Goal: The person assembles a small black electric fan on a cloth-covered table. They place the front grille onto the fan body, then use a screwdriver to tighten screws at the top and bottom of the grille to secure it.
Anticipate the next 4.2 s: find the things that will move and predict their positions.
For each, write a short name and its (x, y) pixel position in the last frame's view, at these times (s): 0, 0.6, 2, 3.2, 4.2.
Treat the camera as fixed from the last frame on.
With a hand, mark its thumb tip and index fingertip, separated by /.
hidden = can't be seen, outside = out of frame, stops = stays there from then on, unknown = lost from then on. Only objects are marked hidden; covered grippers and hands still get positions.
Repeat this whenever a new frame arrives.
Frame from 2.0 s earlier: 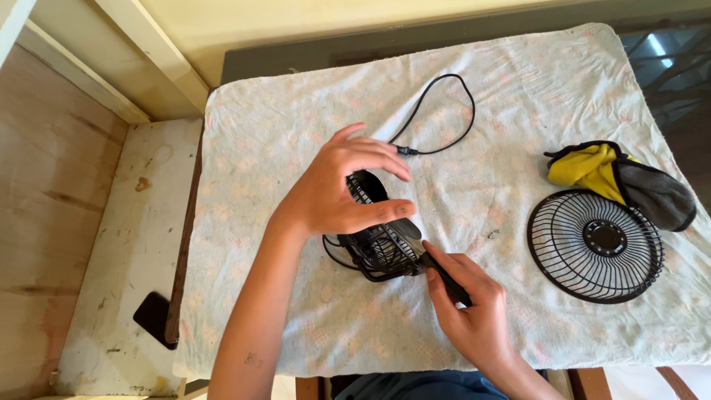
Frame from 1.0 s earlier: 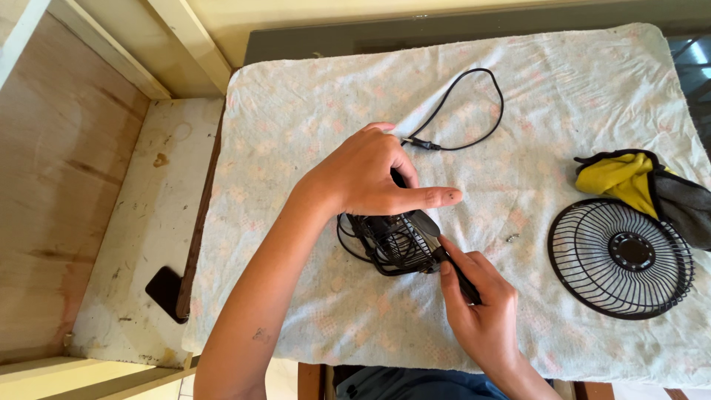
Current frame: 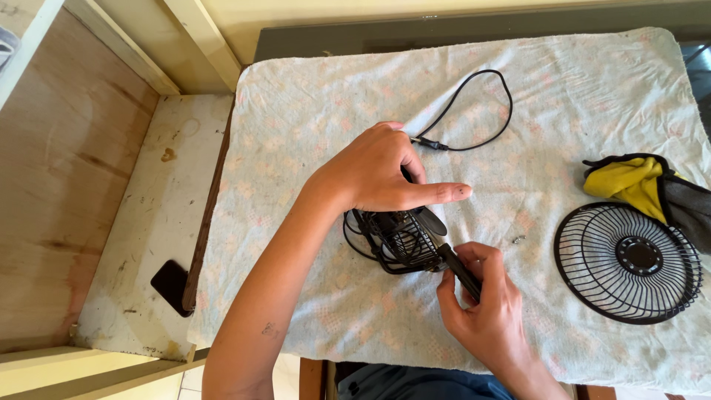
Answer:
left hand: (461, 204)/(402, 207) (462, 202)/(379, 201) (461, 199)/(383, 201) (458, 198)/(378, 200) (461, 195)/(407, 202)
right hand: (446, 273)/(463, 250) (445, 270)/(458, 252) (452, 269)/(457, 249) (454, 277)/(459, 256) (460, 272)/(458, 264)

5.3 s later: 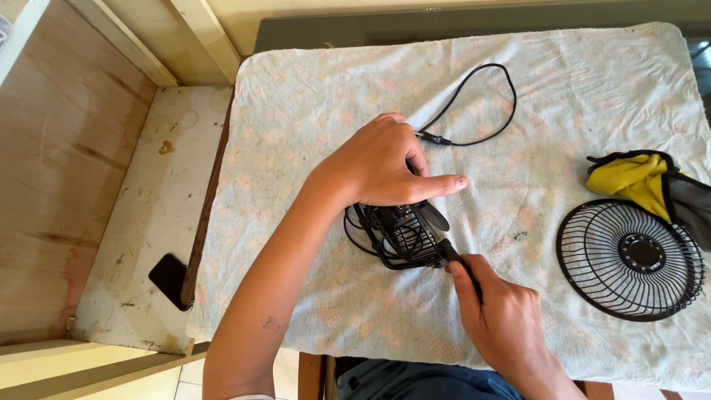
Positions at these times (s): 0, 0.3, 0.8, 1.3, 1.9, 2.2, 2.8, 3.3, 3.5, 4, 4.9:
left hand: (461, 190)/(412, 197) (460, 192)/(416, 195) (462, 192)/(417, 194) (459, 192)/(417, 193) (460, 190)/(420, 189) (457, 191)/(418, 191) (452, 189)/(411, 195) (452, 191)/(409, 195) (452, 190)/(410, 196) (446, 188)/(394, 199) (444, 188)/(401, 198)
right hand: (457, 270)/(460, 265) (448, 276)/(463, 250) (453, 263)/(459, 252) (449, 271)/(462, 249) (469, 265)/(467, 244) (453, 272)/(465, 243) (452, 268)/(463, 255) (479, 254)/(449, 282) (466, 255)/(439, 273) (448, 271)/(461, 253) (454, 279)/(461, 258)

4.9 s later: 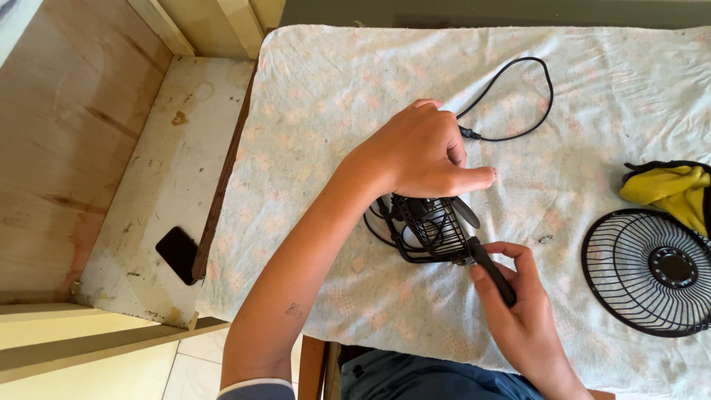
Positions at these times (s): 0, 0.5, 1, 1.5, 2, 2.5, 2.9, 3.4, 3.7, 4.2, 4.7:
small black fan body: (425, 216) (427, 215) (432, 216) (432, 217) (431, 218) (432, 217) (438, 211) (435, 202) (424, 200) (406, 217) (410, 220)
black-handled screwdriver: (487, 264) (489, 262) (499, 255) (515, 261) (514, 261) (516, 258) (550, 276) (608, 301) (595, 301) (567, 286) (587, 292)
left hand: (485, 180)/(435, 187) (485, 180)/(435, 187) (490, 177)/(440, 187) (488, 176)/(440, 188) (485, 178)/(442, 189) (482, 179)/(444, 189) (482, 154)/(483, 147) (477, 250)/(396, 190) (427, 233)/(377, 187) (363, 235)/(360, 181) (366, 234)/(361, 184)
right hand: (479, 276)/(487, 255) (475, 270)/(488, 248) (489, 266)/(475, 254) (481, 276)/(492, 251) (480, 266)/(487, 250) (492, 266)/(485, 253) (530, 284)/(516, 273) (562, 308)/(571, 286) (538, 307)/(547, 283) (519, 281)/(521, 262) (563, 281)/(576, 263)

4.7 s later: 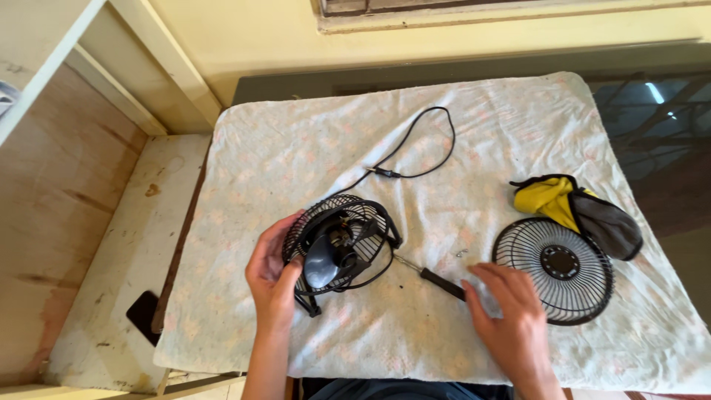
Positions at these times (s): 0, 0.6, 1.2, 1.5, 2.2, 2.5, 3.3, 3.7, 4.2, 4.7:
round black front grille: (552, 270) (547, 259) (515, 283) (447, 272) (364, 260) (360, 254) (355, 248) stops
left hand: (301, 261)/(293, 219) (298, 256)/(303, 220) (320, 263)/(304, 218) (334, 267)/(304, 220) (312, 280)/(313, 264) (305, 279)/(304, 270) (344, 217)/(346, 193) (360, 202)/(366, 189) stops
right hand: (468, 284)/(474, 268) (506, 284)/(591, 240) (528, 321)/(541, 250) (451, 322)/(458, 233) (345, 314)/(422, 225) (361, 306)/(411, 217) (351, 299)/(402, 214) (349, 299)/(400, 213) stops

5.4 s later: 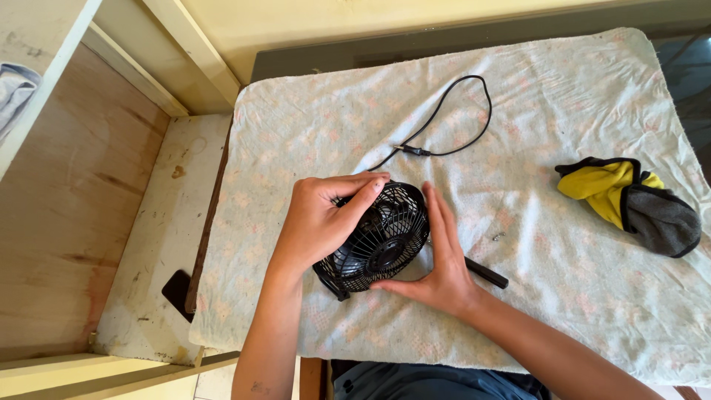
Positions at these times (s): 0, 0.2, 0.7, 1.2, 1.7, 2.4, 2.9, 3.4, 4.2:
right hand: (376, 292)/(431, 189) (376, 289)/(424, 187) (374, 285)/(415, 190) (376, 278)/(415, 188) (376, 276)/(415, 186) (373, 275)/(414, 188) (373, 276)/(414, 188) (375, 277)/(418, 186) (378, 279)/(421, 184)

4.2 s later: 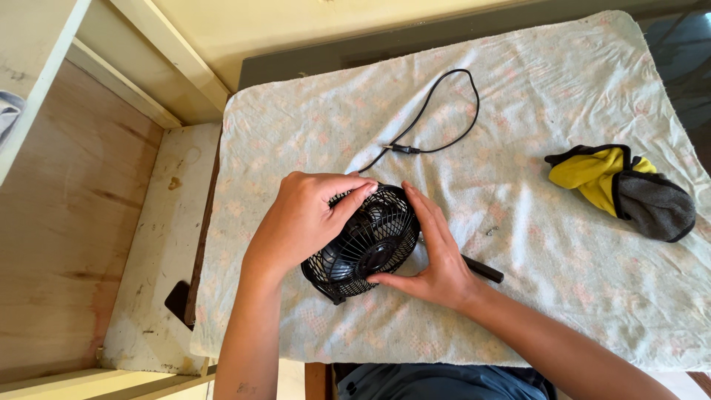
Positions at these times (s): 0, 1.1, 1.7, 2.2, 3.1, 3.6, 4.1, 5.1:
black-handled screwdriver: (473, 264) (473, 264) (543, 231) (544, 229) (539, 226) (517, 229) (517, 226) (532, 224)
right hand: (372, 284)/(410, 186) (471, 266)/(474, 239) (535, 244)/(534, 228) (549, 244)/(509, 222) (543, 241)/(506, 219) (540, 239)/(502, 214) (539, 240)/(503, 216) (531, 241)/(492, 209)

